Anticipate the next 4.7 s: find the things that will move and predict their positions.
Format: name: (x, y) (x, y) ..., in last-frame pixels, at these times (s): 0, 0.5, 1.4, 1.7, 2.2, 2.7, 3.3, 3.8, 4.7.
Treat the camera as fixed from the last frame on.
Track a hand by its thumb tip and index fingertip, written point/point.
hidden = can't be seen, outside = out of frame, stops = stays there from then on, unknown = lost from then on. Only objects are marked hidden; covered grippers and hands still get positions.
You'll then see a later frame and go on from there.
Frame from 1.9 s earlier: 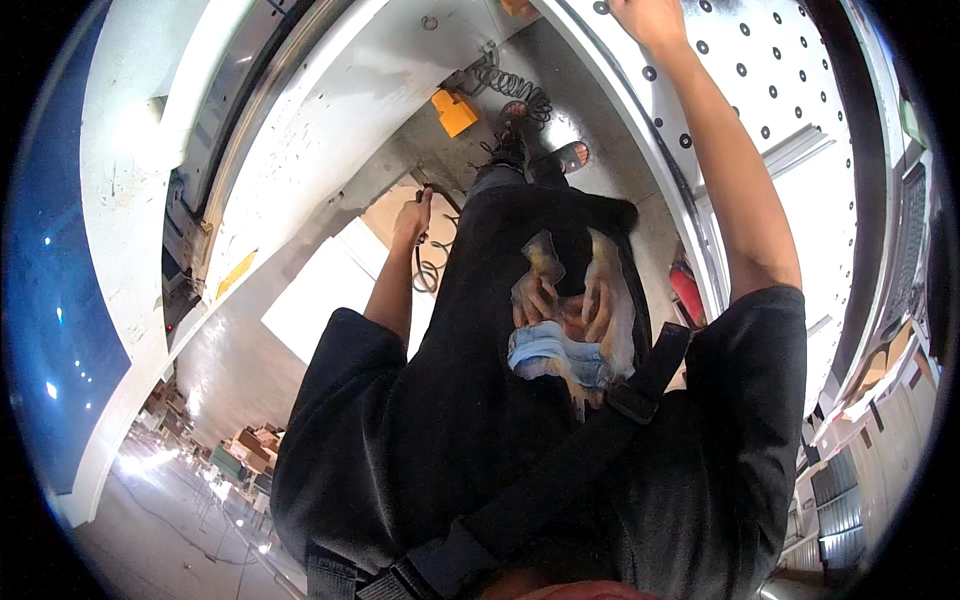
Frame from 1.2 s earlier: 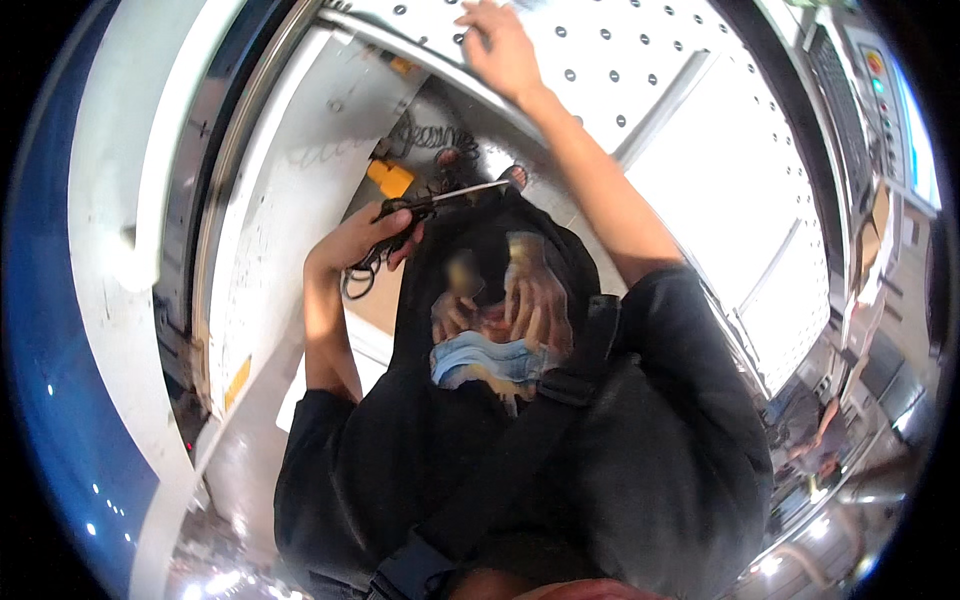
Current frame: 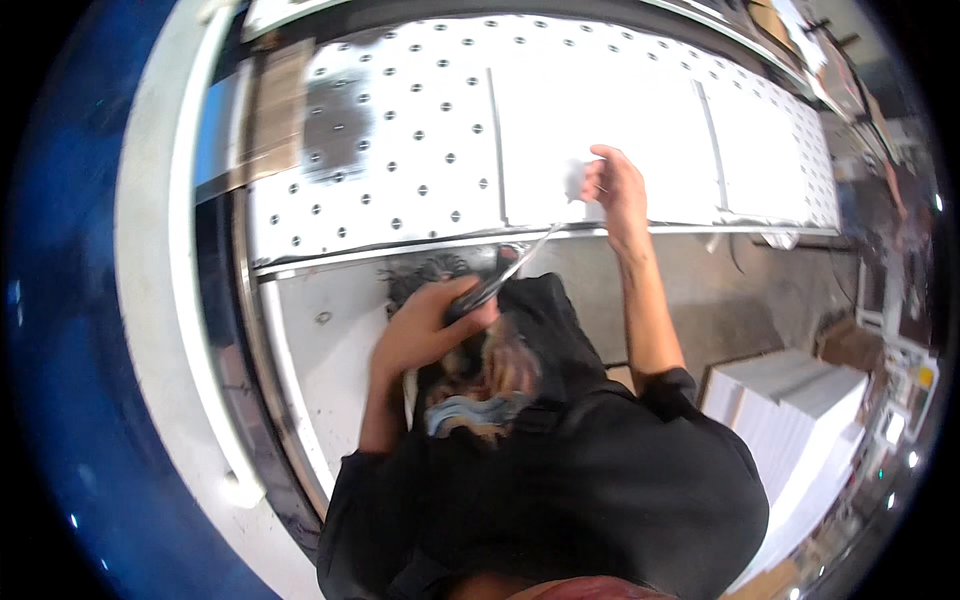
black air blow gun: (474, 297) (578, 150) (505, 189) (490, 128) (298, 262) (347, 213) (192, 431) (223, 432) (223, 432)
white rectangular panel: (219, 127) (219, 127) (333, 128) (341, 152) (338, 154) (338, 154) (338, 154) (337, 154) (428, 141)
left hand: (494, 317)/(485, 307) (533, 209)/(476, 128) (393, 181)/(368, 159) (406, 213)/(378, 189) (290, 250)/(298, 247) (358, 212)/(370, 207) (190, 400)/(163, 425) (306, 278)/(255, 270) (318, 193)/(321, 204)
right hand: (609, 154)/(591, 146) (539, 162)/(541, 140) (499, 215)/(502, 201) (479, 155)/(487, 137) (407, 225)/(399, 198) (492, 112)/(485, 118) (482, 127)/(480, 128) (436, 211)/(440, 161) (525, 162)/(526, 153)

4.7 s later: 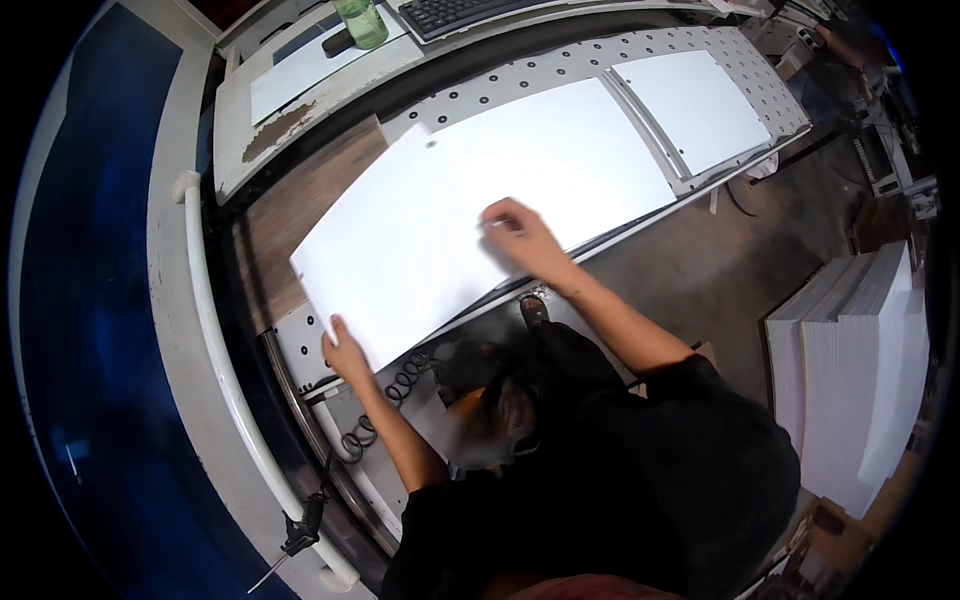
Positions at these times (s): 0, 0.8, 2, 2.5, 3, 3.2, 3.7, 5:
brown wooden board: (300, 210) (300, 210) (322, 224) (316, 227) (286, 247) (267, 262) (272, 222) (301, 237)
white rectangular panel: (402, 244) (660, 120) (698, 103) stops
white rectangular panel: (562, 165) (562, 165) (539, 174) (492, 180) (393, 221) (352, 244) (317, 264) (260, 259)
left hand: (334, 316)/(341, 324) (447, 287)/(415, 273) (398, 268)/(363, 255) (363, 265)/(315, 271) (306, 295)/(284, 298) (279, 303)/(269, 304) (387, 302)/(341, 331) (282, 293)/(257, 319)
right hand: (484, 233)/(484, 223) (603, 166)/(619, 137) (616, 161)/(631, 139) (597, 173)/(607, 147) (497, 190)/(502, 160) (425, 225)/(428, 190) (406, 313)/(394, 267) (363, 268)/(350, 243)

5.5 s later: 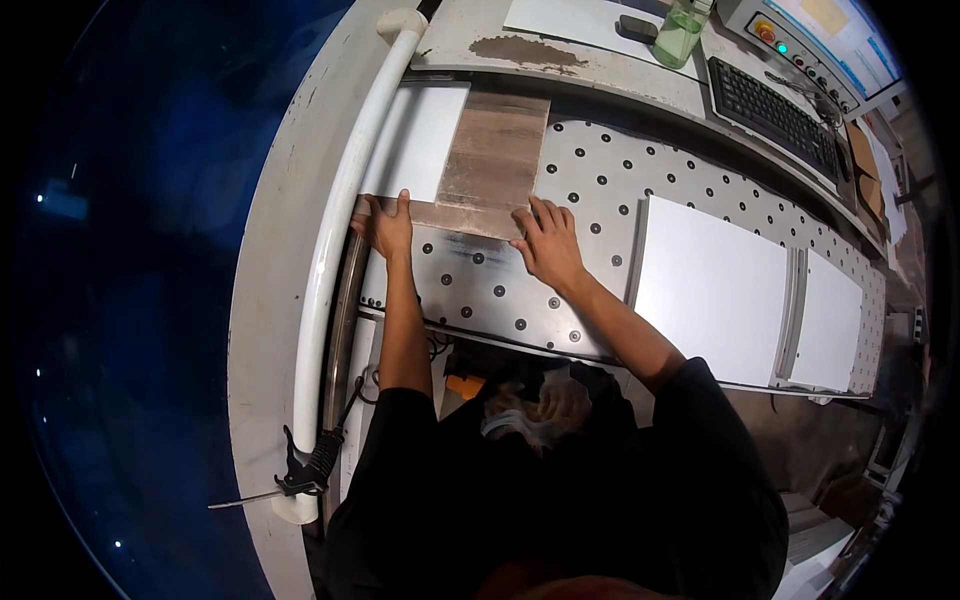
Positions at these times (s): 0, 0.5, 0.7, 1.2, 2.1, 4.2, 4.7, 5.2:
black air blow gun: (309, 468) (309, 468) (309, 468) (309, 468) (309, 468) (309, 468) (309, 468) (338, 419)
brown wooden board: (477, 165) (481, 163) (481, 164) (479, 159) (477, 161) (510, 257) stops
white rectangular panel: (414, 144) (405, 145) (404, 146) (406, 142) (412, 141) (427, 203) stops
right hand: (516, 241)/(517, 213) (426, 217)/(427, 176) (430, 219)/(430, 182) (434, 214)/(431, 185) (443, 233)/(439, 206) unknown

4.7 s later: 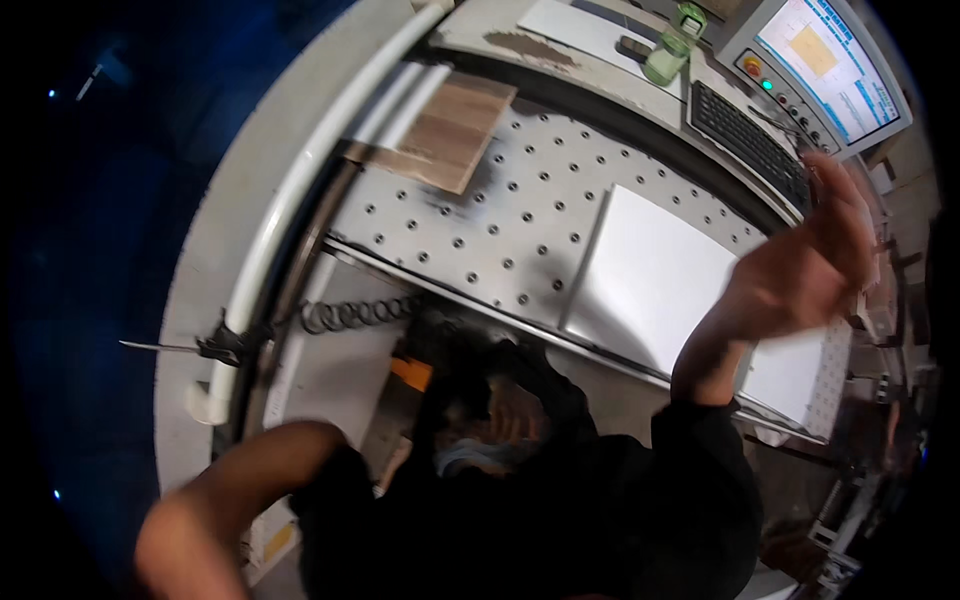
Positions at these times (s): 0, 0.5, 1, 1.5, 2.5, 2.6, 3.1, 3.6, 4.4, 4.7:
black air blow gun: (231, 345) (270, 311) (467, 375) (482, 371) (520, 349) (520, 347) (454, 274) (572, 275) (490, 229) (231, 274)
right hand: (805, 263)/(847, 207) (604, 239)/(599, 236) (604, 233)/(599, 231) (597, 229)/(594, 225) (637, 227)/(622, 221) (636, 227)/(621, 220) (469, 342)/(490, 268) (558, 286)/(545, 277) (476, 248)/(472, 242) (243, 304)/(224, 253)

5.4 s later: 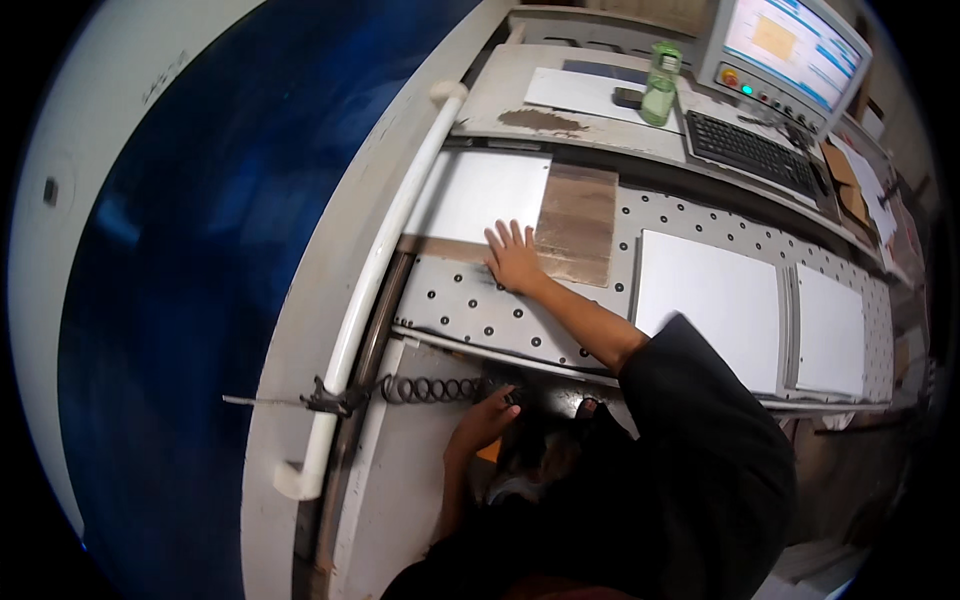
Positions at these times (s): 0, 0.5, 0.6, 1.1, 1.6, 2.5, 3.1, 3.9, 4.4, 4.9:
brown wooden board: (558, 219) (558, 219) (558, 219) (558, 219) (558, 219) (558, 219) (534, 220) (487, 208) (529, 227) (529, 227)
white rectangular panel: (480, 196) (506, 245) (511, 247) (522, 259) (686, 305) (818, 339) (830, 332) stops
white rectangular panel: (710, 307) (710, 307) (710, 307) (710, 307) (710, 307) (710, 307) (707, 311) (656, 289) (470, 217) (461, 201)
left hand: (516, 410)/(509, 389) (453, 276)/(428, 253) (445, 270)/(419, 254) (437, 302)/(417, 289) (587, 368)/(581, 350) (578, 346)/(574, 327) (534, 288)/(501, 257) (464, 263)/(438, 235) (463, 273)/(424, 265) (503, 259)/(453, 251)
right hand: (483, 258)/(489, 229) (539, 343)/(542, 311) (557, 335)/(573, 302) (574, 297)/(578, 289) (749, 348)/(751, 349) (775, 326)/(796, 313) (770, 330)/(784, 313) (709, 316)/(732, 306) (550, 325)/(562, 298) (548, 329)/(559, 301)

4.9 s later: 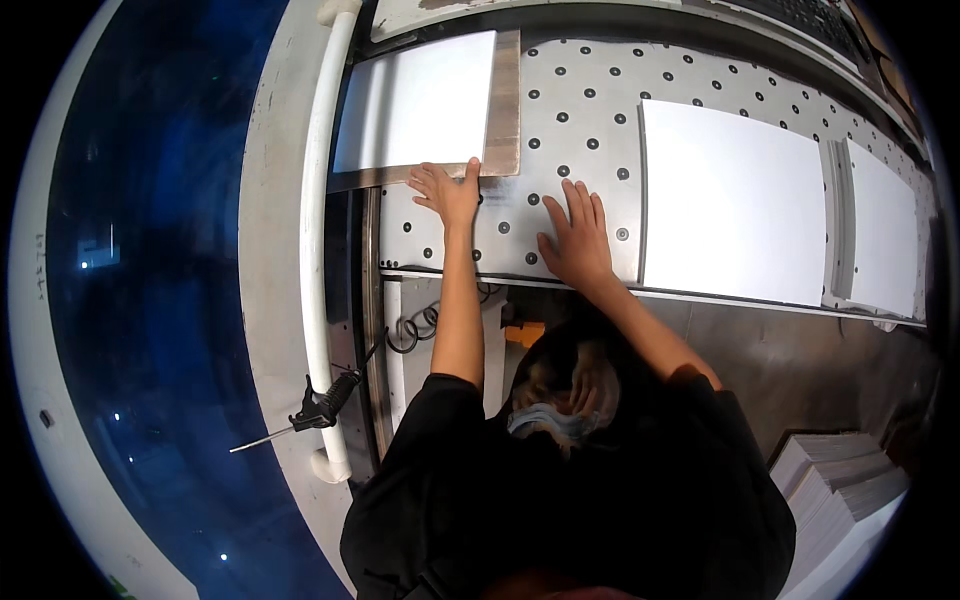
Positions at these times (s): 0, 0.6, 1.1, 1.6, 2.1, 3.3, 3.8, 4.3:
brown wooden board: (495, 112) (458, 115) (454, 105) (462, 109) stops
white rectangular panel: (415, 105) (374, 113) (386, 108) (396, 108) (376, 111) (384, 112) (403, 109) (403, 109)
left hand: (478, 159)/(421, 165) (413, 160)/(376, 167) (416, 152)/(374, 161) (426, 153)/(376, 163) (409, 162)/(370, 171) (419, 161)/(374, 174) (428, 149)/(377, 163) (454, 217)/(427, 201)
right hand: (545, 235)/(550, 200) (543, 238)/(550, 203) (514, 179)/(518, 131) (521, 176)/(518, 140) (436, 186)/(417, 148) (435, 187)/(422, 153) (489, 227)/(477, 205) (514, 241)/(502, 220)

